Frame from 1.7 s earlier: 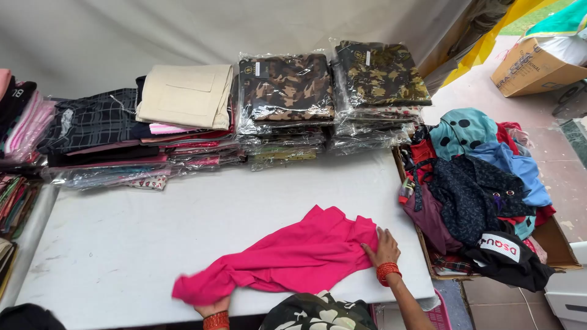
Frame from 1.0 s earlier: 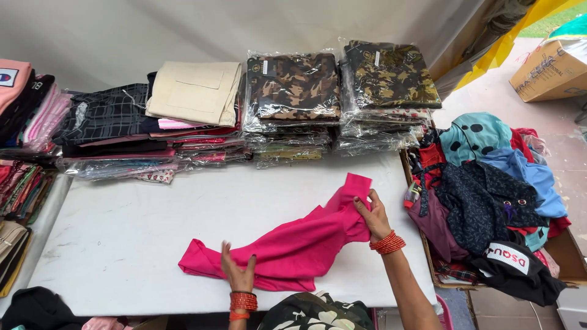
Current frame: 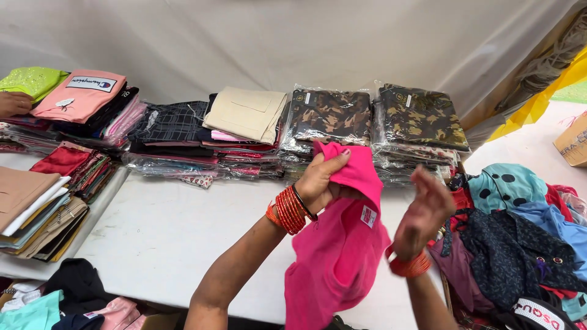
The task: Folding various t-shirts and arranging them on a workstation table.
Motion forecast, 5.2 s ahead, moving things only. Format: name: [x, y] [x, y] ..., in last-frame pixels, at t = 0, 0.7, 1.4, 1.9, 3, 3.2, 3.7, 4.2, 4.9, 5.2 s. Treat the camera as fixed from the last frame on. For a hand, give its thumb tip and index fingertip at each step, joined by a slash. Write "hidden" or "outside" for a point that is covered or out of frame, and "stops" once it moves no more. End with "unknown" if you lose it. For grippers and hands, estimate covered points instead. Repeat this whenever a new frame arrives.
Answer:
bright pink t-shirt: [338, 240] [321, 239] [332, 219] [349, 213] [316, 226] [320, 242] [320, 255] [315, 259] [318, 258] [322, 258]
left hand: [347, 153]/[358, 156] [350, 230]/[364, 174] [345, 161]/[349, 155] [248, 149]/[262, 145] [222, 256]/[235, 254] [231, 289]/[241, 287] [225, 312]/[232, 304] [225, 289]/[231, 288] [240, 274]/[223, 259] [311, 279]/[309, 256]
right hand: [414, 223]/[436, 182] [338, 224]/[339, 212] [353, 257]/[354, 246] [495, 221]/[493, 210] [431, 278]/[425, 264] [418, 306]/[414, 295] [424, 327]/[419, 320] [404, 314]/[400, 299] [402, 287]/[419, 272] [322, 290]/[325, 267]

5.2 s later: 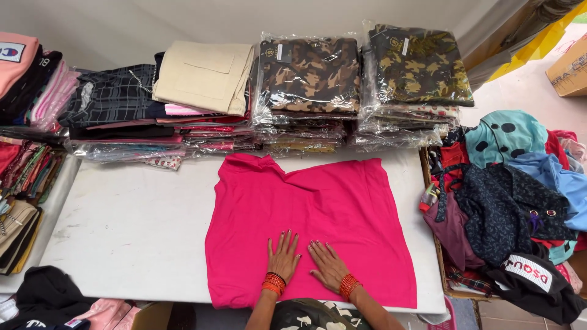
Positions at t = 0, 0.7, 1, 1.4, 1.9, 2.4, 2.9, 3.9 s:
bright pink t-shirt: [308, 231] [304, 224] [303, 225] [300, 221] stops
left hand: [299, 254]/[294, 232] [249, 189]/[257, 164] [261, 168]/[268, 157] [261, 167]/[261, 158] [254, 184]/[242, 170] [250, 163]/[235, 154] [263, 178]/[245, 164] [260, 251]/[251, 232]
right hand: [311, 266]/[312, 241] [371, 173]/[388, 162] [370, 173]/[377, 166] [384, 165]/[398, 160] [356, 180]/[367, 165] [379, 171]/[392, 164] [303, 228]/[309, 204] [369, 248]/[388, 233]

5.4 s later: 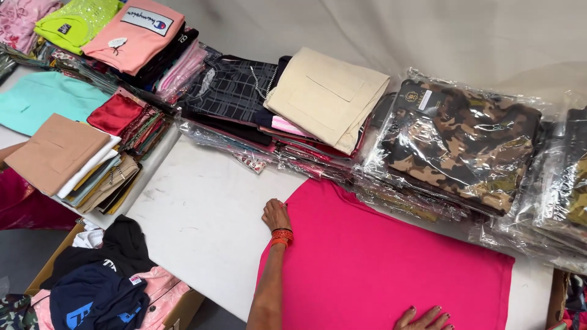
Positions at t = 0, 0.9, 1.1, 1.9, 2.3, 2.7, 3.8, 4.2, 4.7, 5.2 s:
bright pink t-shirt: [381, 280] [377, 273] [377, 273] [377, 273] [379, 284] [369, 281] [374, 291] [374, 290] [372, 295] [372, 295]
left hand: [286, 207]/[282, 203] [300, 186]/[295, 171] [309, 191]/[299, 173] [264, 269]/[253, 265] [267, 272]/[258, 275] [289, 290]/[281, 266] [262, 275]/[261, 273] [255, 274]/[254, 273] [269, 277]/[258, 255] [250, 264]/[243, 247]

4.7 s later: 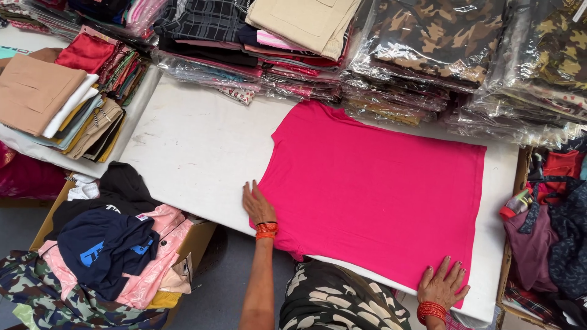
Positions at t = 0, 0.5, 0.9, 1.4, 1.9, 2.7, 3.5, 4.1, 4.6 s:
bright pink t-shirt: [369, 194] [369, 194] [369, 194] [369, 194] [368, 193] [352, 190] [354, 194] [338, 192] [341, 197]
left hand: [270, 200]/[256, 181] [250, 192]/[241, 177] [314, 212]/[305, 191] [275, 209]/[268, 191] [320, 218]/[315, 197] [388, 238]/[389, 237] [408, 276]/[398, 256] [400, 279]/[391, 270] [403, 289]/[389, 267]
right hand: [430, 266]/[450, 255] [427, 265]/[448, 254] [385, 250]/[407, 234] [454, 277]/[481, 270] [453, 281]/[474, 292] [413, 279]/[419, 271] [479, 161]/[481, 150] [450, 136]/[451, 132] [438, 138]/[438, 136]

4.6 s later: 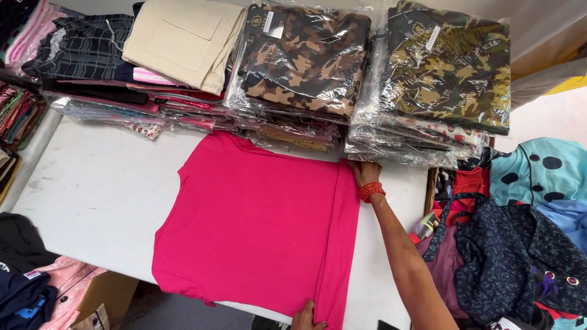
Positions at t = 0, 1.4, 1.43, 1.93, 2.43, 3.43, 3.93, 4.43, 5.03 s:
left hand: [326, 322]/[314, 299] [329, 319]/[330, 313] [326, 315]/[327, 309] [342, 223]/[329, 213] [341, 219]/[331, 211] [375, 195]/[364, 171] [369, 222]/[362, 196] [244, 300]/[255, 284] [167, 262]/[144, 262]
right hand: [351, 163]/[353, 160] [306, 307]/[315, 277] [305, 323]/[311, 292] [319, 304]/[326, 277] [321, 303]/[326, 275] unknown

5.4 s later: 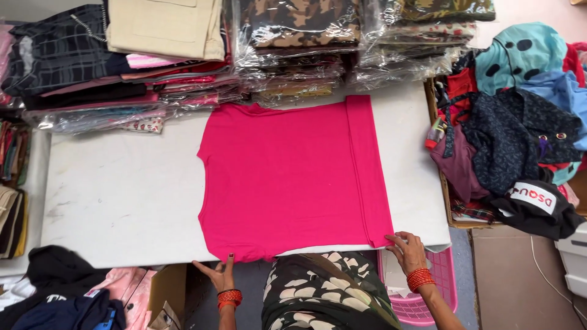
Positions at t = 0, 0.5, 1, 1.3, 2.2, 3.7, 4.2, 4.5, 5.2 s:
bright pink t-shirt: [293, 179] [292, 182] [291, 176] [291, 164] stops
left hand: [232, 253]/[192, 263] [246, 280]/[240, 274] [219, 241]/[223, 238] [214, 182]/[220, 180] [209, 203]/[208, 201] [249, 195]/[256, 184] [265, 197]/[269, 188] [280, 204]/[277, 193] [281, 219]/[270, 199]
right hand: [389, 247]/[388, 235] [393, 246]/[388, 233] [400, 224]/[390, 218] [383, 176]/[374, 173] [367, 177]/[372, 173] [356, 183]/[356, 167] [351, 184]/[353, 177] [344, 193]/[350, 176] [343, 201]/[350, 177]

